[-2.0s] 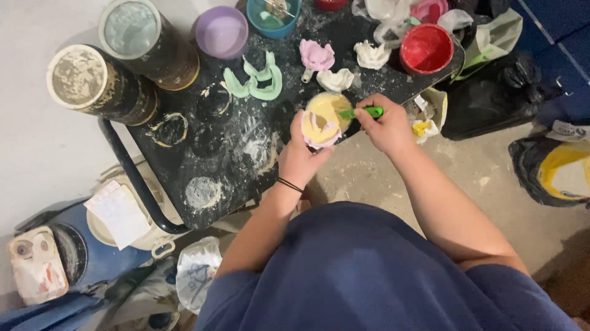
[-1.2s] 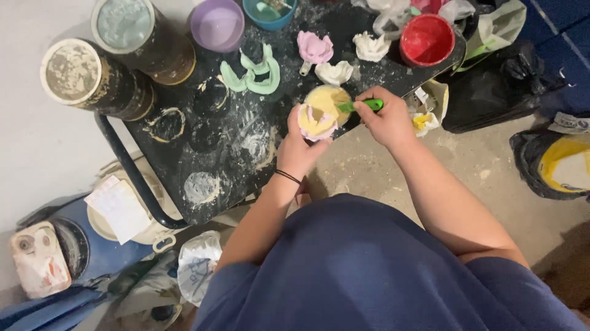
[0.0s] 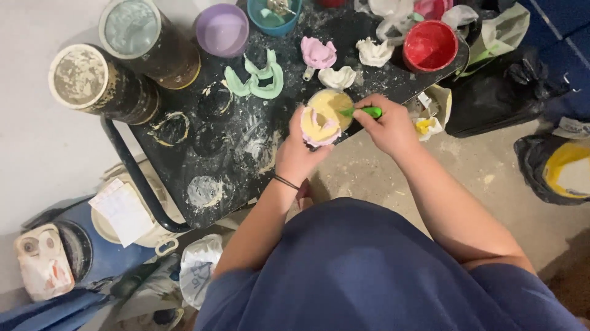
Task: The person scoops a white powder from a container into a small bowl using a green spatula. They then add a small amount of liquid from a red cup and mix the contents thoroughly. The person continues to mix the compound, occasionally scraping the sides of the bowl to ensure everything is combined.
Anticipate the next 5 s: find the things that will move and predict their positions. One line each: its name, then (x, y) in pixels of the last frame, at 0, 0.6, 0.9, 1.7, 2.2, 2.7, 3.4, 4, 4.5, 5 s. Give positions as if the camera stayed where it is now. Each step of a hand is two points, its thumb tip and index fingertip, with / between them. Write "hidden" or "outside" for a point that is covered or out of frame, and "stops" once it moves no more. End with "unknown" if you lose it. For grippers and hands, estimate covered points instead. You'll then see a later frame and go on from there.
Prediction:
green-handled spatula: (360, 112) (355, 120) (355, 123) (377, 108) (377, 128) (388, 124) (389, 119) (384, 113) (374, 123) (375, 123)
pink dental impression with yellow plaster: (320, 128) (299, 117) (299, 117) (318, 118) (329, 122) (327, 118) (326, 115) (331, 119) (330, 121) (334, 123)
left hand: (332, 146)/(300, 107) (316, 130)/(287, 103) (315, 131)/(287, 104) (327, 140)/(300, 92) (339, 148)/(314, 99) (337, 144)/(311, 97) (338, 141)/(309, 93) (337, 141)/(314, 94) (337, 145)/(314, 99) (340, 146)/(318, 103)
right hand: (356, 110)/(358, 106) (356, 123)/(354, 116) (374, 113)/(366, 116) (398, 105)/(395, 100) (380, 138)/(383, 127) (398, 135)/(401, 121) (397, 128)/(404, 117) (394, 110)/(397, 106) (385, 118)/(387, 116) (384, 123)/(387, 118)

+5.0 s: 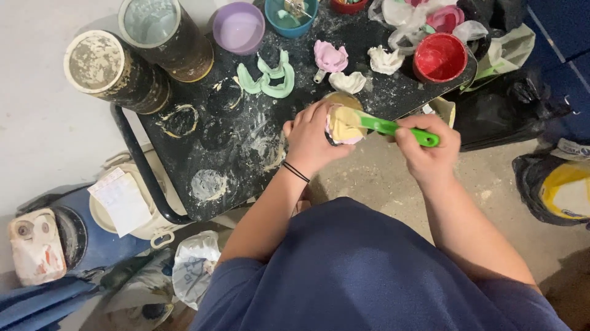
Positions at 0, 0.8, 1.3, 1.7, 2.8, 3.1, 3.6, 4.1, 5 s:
green-handled spatula: (387, 127) (380, 150) (394, 135) (393, 123) (390, 106) (363, 126) (365, 128) (373, 129) (376, 116)
pink dental impression with yellow plaster: (345, 125) (345, 124) (345, 124) (348, 124) (310, 111) (311, 114) (305, 115) (334, 120) (340, 125)
left hand: (349, 149)/(331, 105) (351, 150)/(331, 108) (353, 148)/(332, 104) (353, 147)/(334, 101) (325, 130)/(296, 87) (325, 129)/(292, 95) (323, 127)/(291, 97) (341, 141)/(315, 96) (350, 146)/(324, 98)
right hand: (396, 127)/(400, 123) (384, 157)/(383, 155) (400, 132)/(400, 130) (400, 122)/(401, 118) (412, 102)/(408, 100) (369, 128)/(367, 121) (384, 127)/(376, 126) (379, 128)/(382, 122) (387, 111)/(386, 111)

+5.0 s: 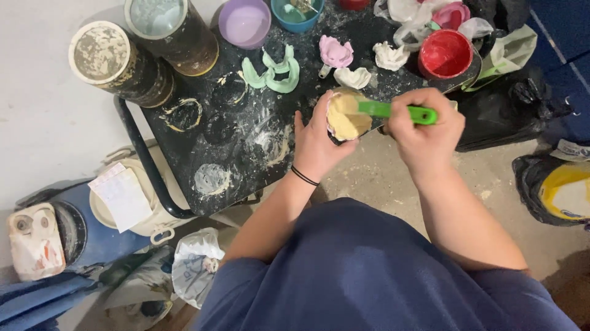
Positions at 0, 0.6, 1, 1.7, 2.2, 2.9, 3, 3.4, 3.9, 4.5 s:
green-handled spatula: (383, 109) (395, 109) (392, 112) (397, 112) (396, 116) (390, 137) (395, 136) (394, 140) (388, 156) (394, 137)
right hand: (395, 104)/(394, 105) (406, 100)/(406, 102) (403, 106)/(405, 107) (406, 118)/(412, 109) (401, 124)/(407, 114) (395, 147)/(399, 138) (403, 148)/(409, 137) (399, 150)/(404, 142) (391, 167)/(392, 159) (405, 149)/(406, 142)

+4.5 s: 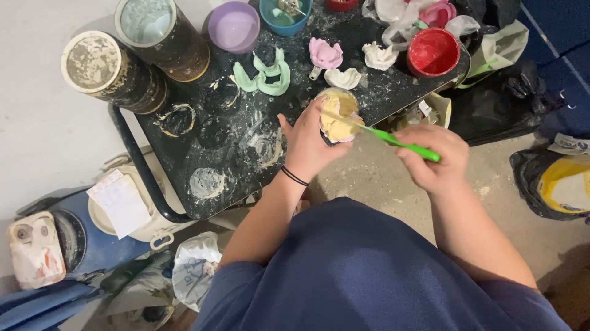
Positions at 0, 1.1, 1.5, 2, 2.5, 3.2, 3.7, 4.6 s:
green-handled spatula: (383, 135) (379, 119) (410, 87) (378, 115) (395, 109) (421, 114) (427, 61) (345, 100)
pink dental impression with yellow plaster: (339, 120) (344, 119) (333, 106) (350, 30) (350, 26) (345, 26) stops
white dental impression: (380, 56) (380, 56) (380, 56) (380, 56) (380, 56) (388, 51) (395, 86) (306, 119)
left hand: (349, 143)/(324, 96) (352, 142)/(331, 96) (338, 130)/(321, 82) (357, 50)/(336, 14) (356, 44)/(329, 20) (374, 67)/(379, 48) (369, 92)/(386, 76) (311, 138)/(285, 84)
right hand: (394, 147)/(394, 139) (390, 119)/(392, 116) (434, 88)/(432, 86) (393, 118)/(389, 117) (407, 112)/(404, 105) (423, 120)/(434, 108) (406, 87)/(426, 69) (325, 122)/(348, 112)

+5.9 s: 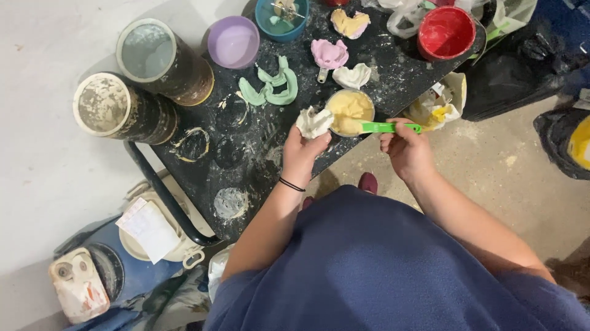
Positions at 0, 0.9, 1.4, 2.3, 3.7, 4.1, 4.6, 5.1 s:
green-handled spatula: (378, 127) (379, 149) (385, 146) (391, 135) (387, 106) (376, 115) (373, 113) (373, 110)
white dental impression: (314, 122) (332, 129) (330, 126) (332, 126) (306, 125) (290, 130) (328, 138) (341, 134)
left hand: (330, 135)/(312, 120) (349, 147)/(312, 104) (347, 144)/(310, 100) (346, 145)/(311, 102) (325, 140)/(289, 108) (306, 143)/(268, 115) (341, 155)/(310, 116) (350, 150)/(321, 114)
right hand: (397, 123)/(389, 120) (379, 161)/(377, 149) (391, 157)/(388, 145) (399, 143)/(400, 134) (388, 107)/(395, 97) (374, 119)/(373, 114) (370, 115)/(368, 112) (374, 109)/(371, 108)

